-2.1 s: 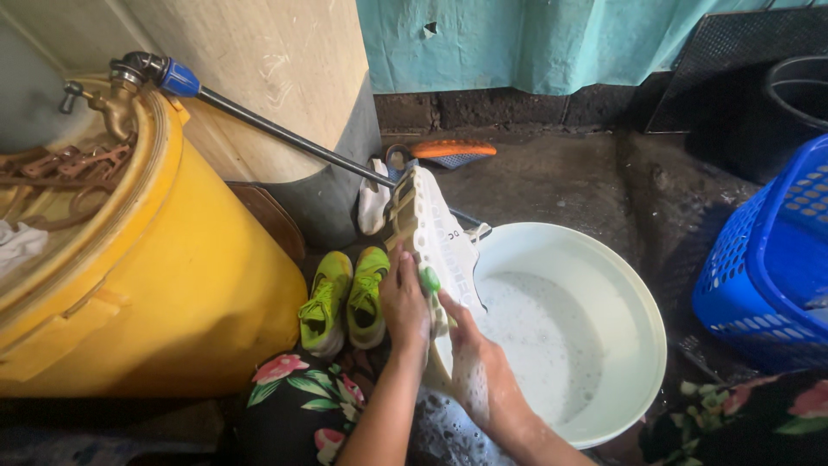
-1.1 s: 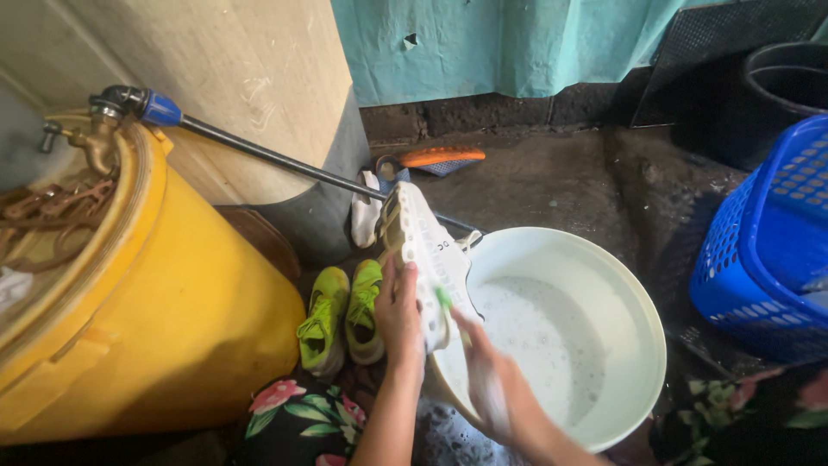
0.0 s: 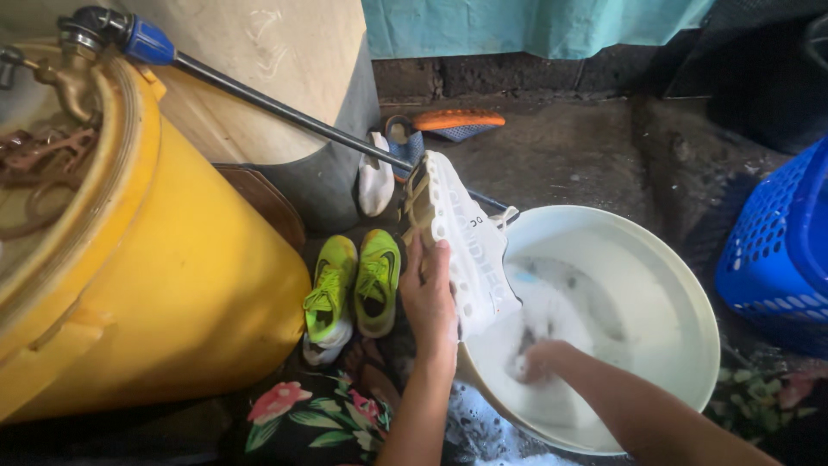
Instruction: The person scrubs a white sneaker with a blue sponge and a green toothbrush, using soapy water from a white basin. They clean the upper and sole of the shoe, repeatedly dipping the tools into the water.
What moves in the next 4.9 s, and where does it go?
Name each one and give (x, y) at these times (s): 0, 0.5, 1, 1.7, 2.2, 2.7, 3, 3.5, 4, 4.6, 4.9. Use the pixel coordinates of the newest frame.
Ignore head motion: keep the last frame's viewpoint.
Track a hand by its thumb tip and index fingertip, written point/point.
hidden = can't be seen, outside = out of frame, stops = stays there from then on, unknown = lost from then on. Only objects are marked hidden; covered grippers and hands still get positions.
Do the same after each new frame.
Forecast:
blue scrubbing sponge brush: hidden hidden hidden hidden (539, 358) (486, 224) (499, 310) (516, 348) (527, 345) (537, 342) (541, 340)
right hand: (512, 388)/(513, 355) (508, 294)/(518, 268) (486, 343)/(489, 338) (486, 372)/(490, 363) (551, 390)/(520, 333) (471, 236)/(514, 167) (484, 330)/(516, 254) (505, 377)/(514, 291) (537, 339)/(540, 318) (520, 362)/(515, 337) (546, 362)/(544, 314)

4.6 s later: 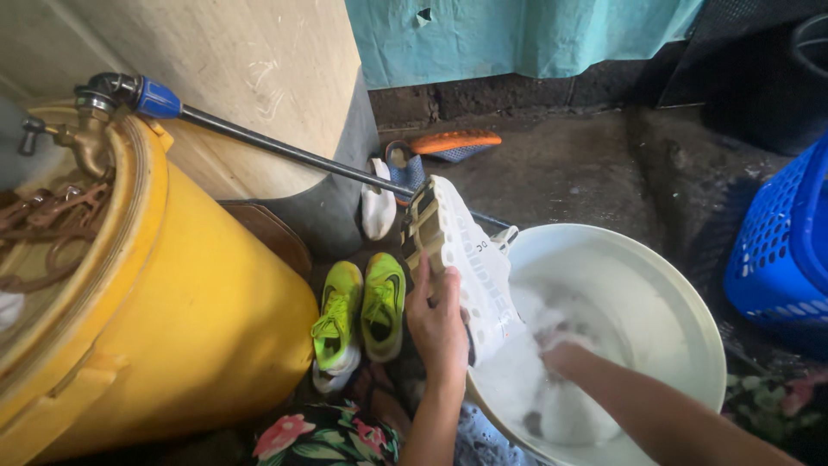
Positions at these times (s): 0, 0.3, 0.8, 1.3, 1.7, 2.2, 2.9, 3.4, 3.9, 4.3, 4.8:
white sneaker: (461, 268) (463, 271) (443, 253) (442, 247) (457, 267) (462, 249) (496, 248) (494, 224) (494, 222) (500, 237) (508, 234)
blue scrubbing sponge brush: (542, 354) (547, 352) (474, 242) (480, 251) (534, 359) (580, 339) (600, 199) (600, 167) (601, 188) (532, 290) (563, 269)
left hand: (452, 270)/(426, 254) (444, 272)/(422, 252) (438, 276)/(422, 254) (447, 274)/(425, 251) (438, 269)/(404, 252) (461, 303)/(377, 254) (432, 273)/(413, 253) (454, 265)/(429, 253) (465, 269)/(433, 258) (445, 293)/(455, 281) (486, 283)/(504, 280)
right hand: (530, 374)/(525, 348) (552, 374)/(549, 325) (454, 261)/(486, 235) (464, 267)/(497, 241) (527, 392)/(536, 343) (604, 367)/(531, 319) (591, 228)/(598, 170) (588, 189)/(597, 146) (609, 214)/(607, 170) (548, 328)/(518, 297) (542, 283)/(555, 252)

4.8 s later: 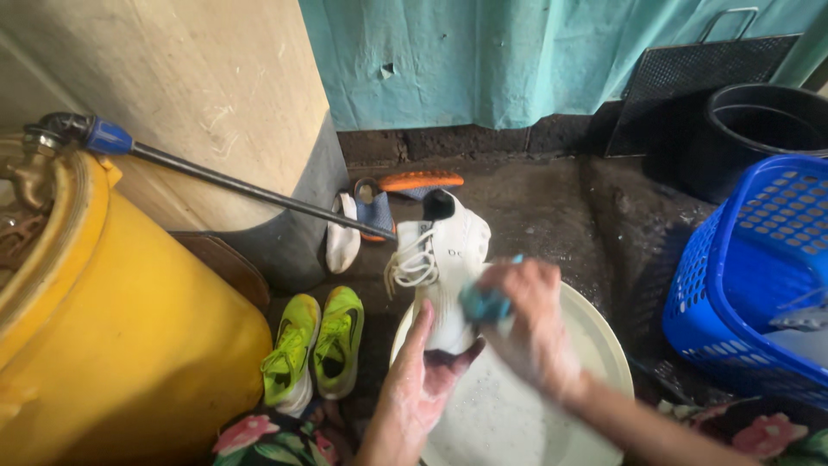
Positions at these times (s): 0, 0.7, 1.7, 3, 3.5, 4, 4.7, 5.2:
white sneaker: (448, 265) (438, 272) (421, 268) (405, 264) (402, 260) (400, 263) (405, 267) (396, 267)
blue scrubbing sponge brush: (486, 299) (481, 304) (490, 317) (434, 310) (437, 306) (423, 354) (454, 276) (447, 277)
left hand: (424, 312)/(445, 310) (417, 323)/(434, 316) (426, 262)/(436, 273) (415, 279)/(412, 269) (409, 279)/(408, 267) (408, 282)/(411, 279) (412, 282)/(411, 278) (406, 278)/(407, 273)
right hand: (470, 313)/(476, 283) (483, 334)/(467, 312) (494, 336)/(452, 257) (438, 346)/(421, 310) (454, 342)/(425, 311) (429, 414)/(401, 380) (456, 321)/(438, 289) (460, 328)/(430, 302)

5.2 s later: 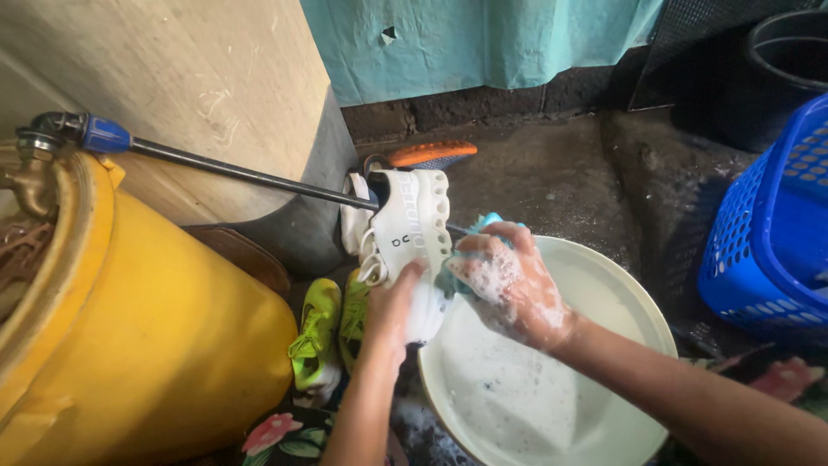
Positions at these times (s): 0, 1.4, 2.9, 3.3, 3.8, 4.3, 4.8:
white sneaker: (410, 251) (396, 257) (406, 256) (409, 244) (418, 251) (419, 258) (425, 284)
blue scrubbing sponge brush: (464, 259) (462, 271) (507, 332) (461, 307) (488, 257) (507, 255) (477, 307)
left hand: (421, 263)/(423, 256) (399, 264)/(407, 260) (414, 266)/(406, 254) (428, 264)/(415, 249) (426, 268)/(419, 256) (424, 283)/(414, 269) (438, 301)/(426, 276)
right hand: (482, 310)/(448, 286) (460, 288)/(444, 262) (498, 331)/(495, 312) (474, 335)/(445, 315) (485, 304)/(466, 276) (501, 280)/(487, 242) (483, 330)/(459, 290)

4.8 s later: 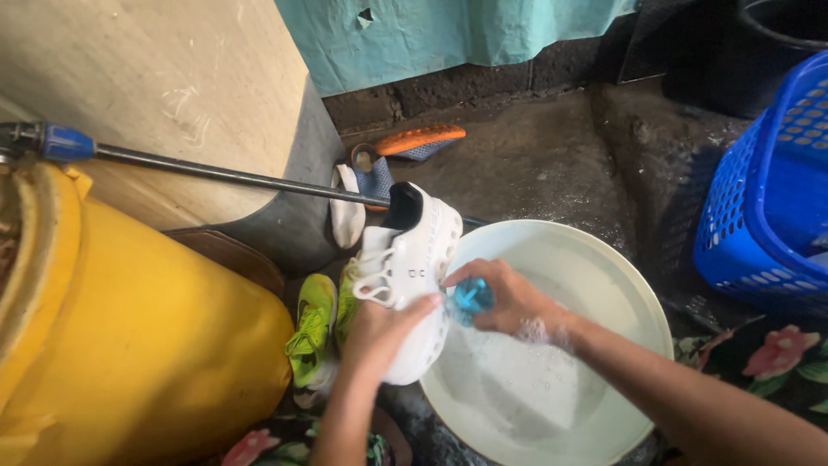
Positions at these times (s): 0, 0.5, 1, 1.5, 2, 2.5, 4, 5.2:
white sneaker: (414, 278) (412, 274) (408, 273) (412, 278) (408, 281) (406, 278) (395, 280) (413, 287)
blue scrubbing sponge brush: (468, 299) (453, 285) (442, 319) (429, 352) (451, 288) (473, 276) (431, 303) (483, 312)
left hand: (428, 296)/(415, 270) (416, 296)/(413, 278) (411, 297)/(405, 277) (411, 300)/(404, 274) (409, 302)/(408, 283) (409, 296)/(403, 273) (394, 286)/(409, 287) (412, 307)/(406, 287)
right hand: (475, 322)/(450, 282) (452, 325)/(437, 294) (446, 388)/(425, 359) (450, 379)/(430, 353) (451, 328)/(442, 307) (482, 303)/(467, 283) (422, 337)/(407, 305) (527, 364)/(524, 346)

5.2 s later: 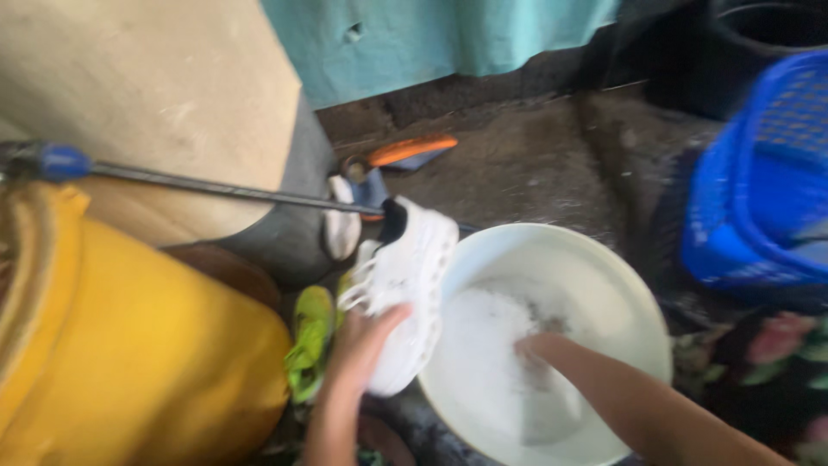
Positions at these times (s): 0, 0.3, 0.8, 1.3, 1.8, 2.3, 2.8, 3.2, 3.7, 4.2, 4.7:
white sneaker: (404, 291) (396, 310) (391, 342) (382, 355) (379, 356) (373, 354) (389, 356) (385, 347) (398, 353) (368, 344) (373, 350)
blue scrubbing sponge brush: (472, 312) (481, 314) (432, 325) (446, 310) (485, 311) (464, 318) (426, 332) (414, 363) (421, 345) (521, 321) (509, 357)
left hand: (404, 310)/(396, 292) (406, 329)/(396, 298) (395, 360)/(388, 337) (387, 376)/(382, 354) (379, 376)/(376, 349) (370, 364)/(319, 344) (382, 327)/(371, 313) (387, 330)/(380, 314) (385, 336)/(375, 315) (335, 328)/(308, 312) (353, 341)/(335, 316)
right hand: (515, 363)/(511, 346) (477, 299)/(469, 291) (432, 345)/(425, 305) (430, 333)/(426, 298) (489, 328)/(485, 300) (515, 388)/(506, 370) (445, 363)/(431, 318) (432, 392)/(409, 354) (435, 338)/(414, 311) (518, 340)/(504, 321) (509, 366)/(496, 363)

